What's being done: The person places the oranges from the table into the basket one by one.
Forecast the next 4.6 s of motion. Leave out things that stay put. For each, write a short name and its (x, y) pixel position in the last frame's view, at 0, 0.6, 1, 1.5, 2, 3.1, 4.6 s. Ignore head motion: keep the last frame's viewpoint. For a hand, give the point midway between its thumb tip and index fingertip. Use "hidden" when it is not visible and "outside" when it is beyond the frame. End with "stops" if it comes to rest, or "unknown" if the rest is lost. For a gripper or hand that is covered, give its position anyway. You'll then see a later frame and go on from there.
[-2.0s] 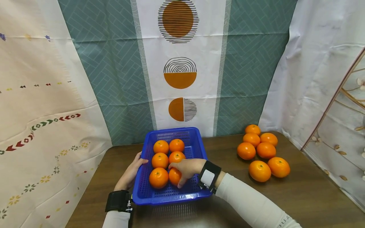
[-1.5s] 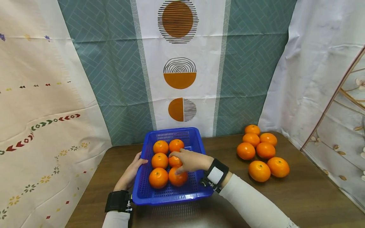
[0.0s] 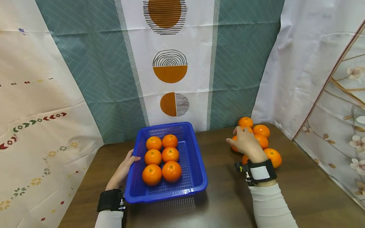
orange: (250, 161) (250, 161) (250, 161) (250, 161) (249, 161) (220, 139) (181, 141)
right hand: (229, 137) (239, 154) (244, 162) (241, 163) (241, 162) (213, 137) (174, 143)

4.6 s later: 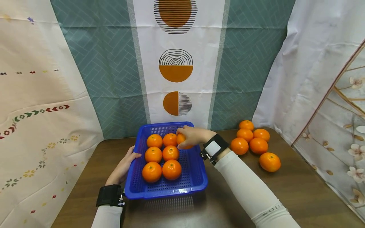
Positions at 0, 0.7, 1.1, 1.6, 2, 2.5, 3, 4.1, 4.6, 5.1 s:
orange: (184, 140) (181, 141) (182, 142) (182, 143) (182, 147) stops
right hand: (176, 142) (173, 141) (174, 142) (175, 143) (176, 147) (177, 147) (176, 143) (198, 125) (213, 127) (229, 129)

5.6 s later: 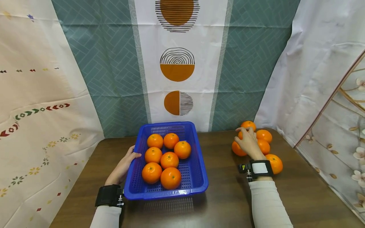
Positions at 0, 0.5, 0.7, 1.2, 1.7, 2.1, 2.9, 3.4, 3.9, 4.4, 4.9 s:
orange: (240, 148) (240, 148) (239, 147) (237, 148) (237, 148) (236, 148) (232, 146) (226, 143) (221, 139) (215, 138) (210, 138)
right hand: (235, 134) (234, 138) (233, 140) (229, 144) (229, 144) (228, 144) (224, 142) (218, 138) (214, 134) (208, 133) (202, 134)

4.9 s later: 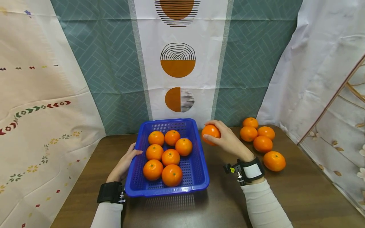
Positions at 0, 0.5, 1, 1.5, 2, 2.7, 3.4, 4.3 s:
orange: (211, 135) (205, 138) (198, 143) (190, 148) (186, 153) (185, 160) (186, 165) (186, 169)
right hand: (203, 131) (196, 136) (189, 142) (182, 150) (177, 158) (175, 165) (177, 167) (173, 162)

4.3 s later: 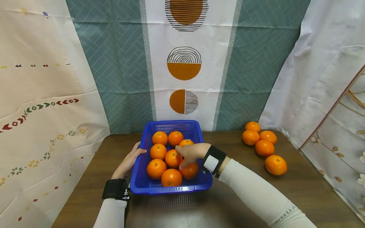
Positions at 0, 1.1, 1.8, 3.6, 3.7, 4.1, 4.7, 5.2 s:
orange: (275, 165) (275, 165) (275, 165) hidden hidden hidden (267, 155) (246, 145)
right hand: (176, 162) (181, 146) (200, 133) unknown

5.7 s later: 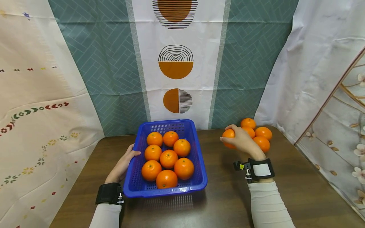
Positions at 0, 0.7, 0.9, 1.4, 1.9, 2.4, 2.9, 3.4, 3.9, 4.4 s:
orange: (231, 139) (218, 129) (211, 127) (194, 123) (181, 122) (180, 128) (181, 131) stops
right hand: (223, 134) (210, 125) (203, 123) (186, 121) (173, 119) (173, 126) (172, 131) (173, 132) (173, 131) (176, 123)

